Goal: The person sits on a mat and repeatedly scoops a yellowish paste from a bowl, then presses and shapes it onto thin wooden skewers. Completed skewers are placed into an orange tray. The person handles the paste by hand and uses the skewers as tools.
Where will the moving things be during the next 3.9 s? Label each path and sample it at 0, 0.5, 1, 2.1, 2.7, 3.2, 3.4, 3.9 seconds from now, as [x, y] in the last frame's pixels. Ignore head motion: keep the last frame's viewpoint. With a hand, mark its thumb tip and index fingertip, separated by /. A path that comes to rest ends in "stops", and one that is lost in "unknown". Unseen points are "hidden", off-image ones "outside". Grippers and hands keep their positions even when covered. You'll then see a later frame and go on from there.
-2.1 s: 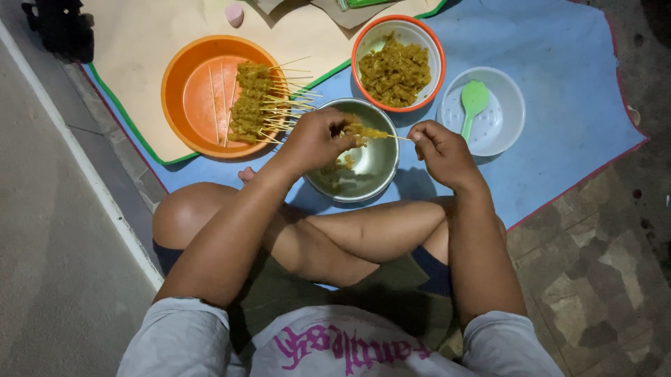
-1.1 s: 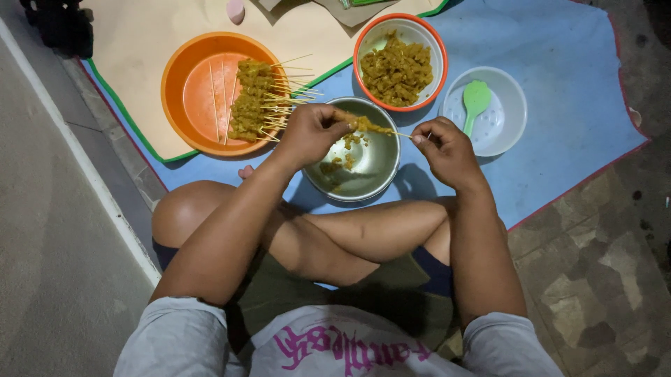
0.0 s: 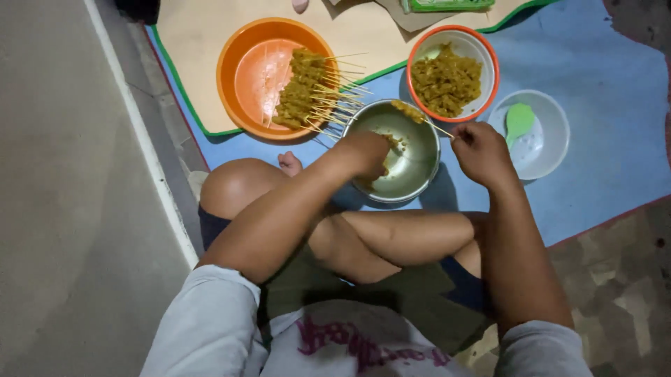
skewer loaded with yellow paste: [419, 117] [330, 79] hidden hidden hidden hidden hidden hidden
pair of bare wooden skewers: [274, 80] [274, 80] [274, 80] [274, 80] [274, 80] [275, 63] hidden hidden
left hand: [384, 170]/[378, 161] [372, 179]/[369, 170] [357, 178]/[361, 168] [399, 165]/[397, 155] [375, 157]/[375, 146] [336, 191]/[340, 179] [363, 170]/[367, 157] [385, 158]/[390, 145]
right hand: [455, 139]/[452, 135] [362, 90]/[362, 87] [423, 93]/[422, 99] [310, 94]/[307, 85] [289, 114]/[279, 108] [281, 120]/[284, 114] [276, 122]/[280, 113] [257, 77]/[254, 76]

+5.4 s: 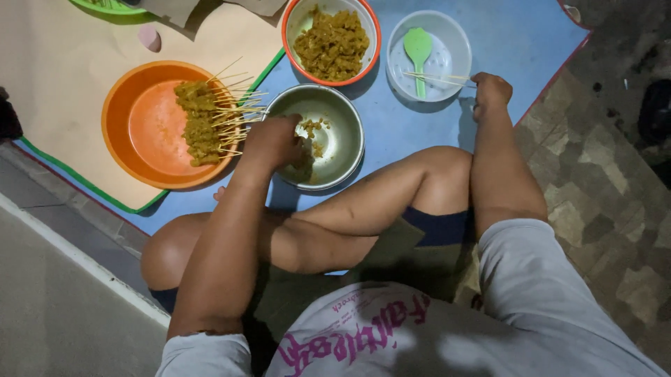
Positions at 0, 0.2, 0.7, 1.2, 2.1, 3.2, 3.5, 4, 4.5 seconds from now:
thin wooden skewer: [442, 76] [445, 82] [420, 30] [320, 85] [289, 57] [288, 65] [288, 66] [286, 66] [305, 97]
small lump of yellow paste: hidden hidden hidden [277, 100] [225, 83] [226, 87] [227, 87] [228, 86] [254, 100]
left hand: [299, 144]/[298, 123] [300, 147]/[299, 124] [293, 148]/[295, 128] [291, 102]/[281, 86] [227, 83]/[231, 82] [230, 88]/[233, 88] [230, 87]/[235, 88] [228, 88]/[235, 86] [256, 101]/[257, 100]
right hand: [476, 77]/[478, 81] [477, 78]/[484, 80] [474, 34]/[464, 43] [375, 74]/[371, 78] [371, 86]/[367, 78] [333, 135]/[317, 119] [337, 110]/[321, 123] [332, 123]/[322, 119] [343, 135]/[321, 116]

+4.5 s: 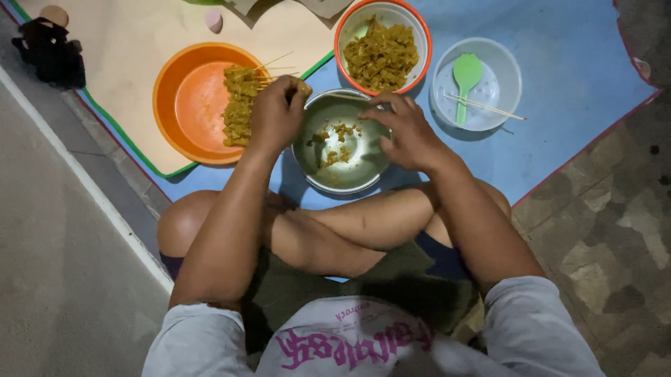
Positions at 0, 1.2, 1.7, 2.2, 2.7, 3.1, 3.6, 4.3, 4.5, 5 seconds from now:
thin wooden skewer: [351, 96] [458, 63] [448, 60] [449, 58] [450, 65] [450, 64] [452, 62] [433, 69] [421, 78] [392, 108]
lump of yellow paste: hidden hidden hidden hidden hidden hidden hidden [357, 119] [350, 130] [345, 135]
left hand: [304, 91]/[306, 91] [390, 87]/[386, 78] [392, 82]/[383, 75] [366, 70]/[370, 67] [379, 68]/[384, 45] [386, 58]/[386, 60] [390, 60]/[378, 61] [352, 123]/[357, 115] [341, 126]/[354, 119] [342, 137]/[341, 129]
right hand: [379, 140]/[362, 117] [477, 83]/[475, 79] [473, 81]/[469, 78] [475, 82]/[469, 78] [473, 84]/[467, 80] [471, 83]/[466, 79] [474, 82]/[468, 80] [460, 92]/[454, 88] [449, 99]/[444, 96] [424, 125]/[418, 120]

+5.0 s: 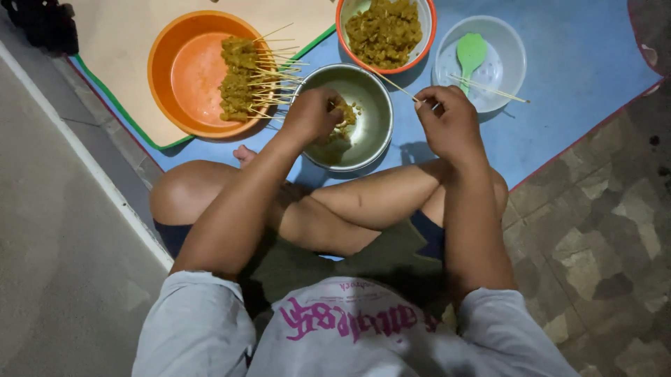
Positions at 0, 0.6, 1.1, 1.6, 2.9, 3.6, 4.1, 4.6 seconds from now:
thin wooden skewer: [391, 83] [386, 85] [384, 86] [385, 83] [391, 82] [384, 90] [377, 93] [376, 93]
lump of yellow paste: [343, 111] [340, 110] [342, 113] hidden hidden [327, 91] [333, 89] [329, 85]
left hand: [339, 113]/[339, 106] [336, 121]/[339, 96] [338, 118]/[343, 113] [339, 123]/[339, 116] [341, 129]/[333, 129] [324, 96]/[329, 88] [330, 98]/[342, 81] [336, 98]/[335, 81]

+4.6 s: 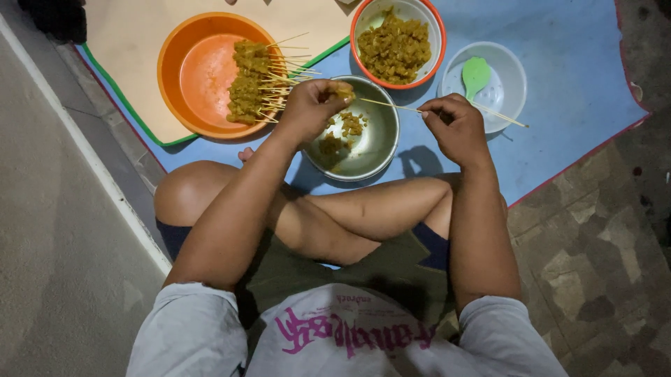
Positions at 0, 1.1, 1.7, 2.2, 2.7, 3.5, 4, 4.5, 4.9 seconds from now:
thin wooden skewer: [389, 105] [380, 108] [377, 109] [374, 102] [373, 102] [378, 101] [388, 102] [386, 108] [383, 117]
lump of yellow paste: [344, 93] [349, 100] [351, 103] [347, 91] [349, 93] [353, 93] [352, 94] [351, 102] [352, 114]
left hand: [350, 107]/[350, 90] [355, 107]/[353, 97] [352, 108]/[349, 101] [339, 82]/[351, 92] [355, 105]/[354, 87] [352, 101]/[352, 91] [347, 103]/[353, 93] [348, 112]/[350, 103] [351, 118]/[352, 114]
right hand: [428, 108]/[421, 106] [418, 113]/[412, 109] [413, 113]/[407, 110] [412, 114]/[407, 111] [414, 114]/[408, 110] [413, 110]/[408, 107] [423, 109]/[418, 106] [422, 111]/[417, 110] [421, 115]/[414, 116]

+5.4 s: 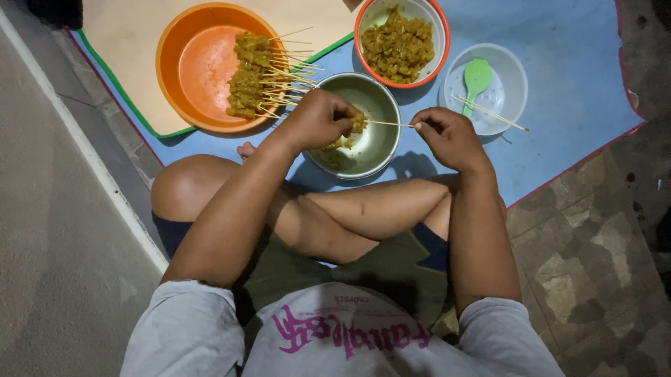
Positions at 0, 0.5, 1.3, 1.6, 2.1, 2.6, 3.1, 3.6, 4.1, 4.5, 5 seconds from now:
thin wooden skewer: [383, 123] [380, 126] [383, 107] [374, 104] [365, 108] [366, 108] [369, 108] [395, 92] [389, 96] stops
lump of yellow paste: [358, 121] [356, 124] [359, 95] [353, 79] [350, 82] [358, 91] [362, 98] [390, 87] [383, 91] stops
left hand: [353, 126]/[356, 125] [351, 128]/[354, 125] [360, 104]/[359, 80] [360, 86]/[355, 75] [353, 86]/[353, 95] [364, 96]/[356, 115] [364, 107]/[367, 112] [338, 133]/[340, 128] [340, 147]/[336, 144] [344, 147]/[340, 141] [344, 143]/[341, 142]
right hand: [420, 121]/[412, 121] [413, 121]/[406, 122] [408, 119]/[403, 116] [391, 123]/[385, 120] [380, 130]/[375, 128] [381, 130]/[374, 130] [383, 128]/[377, 129] [417, 112]/[410, 113] stops

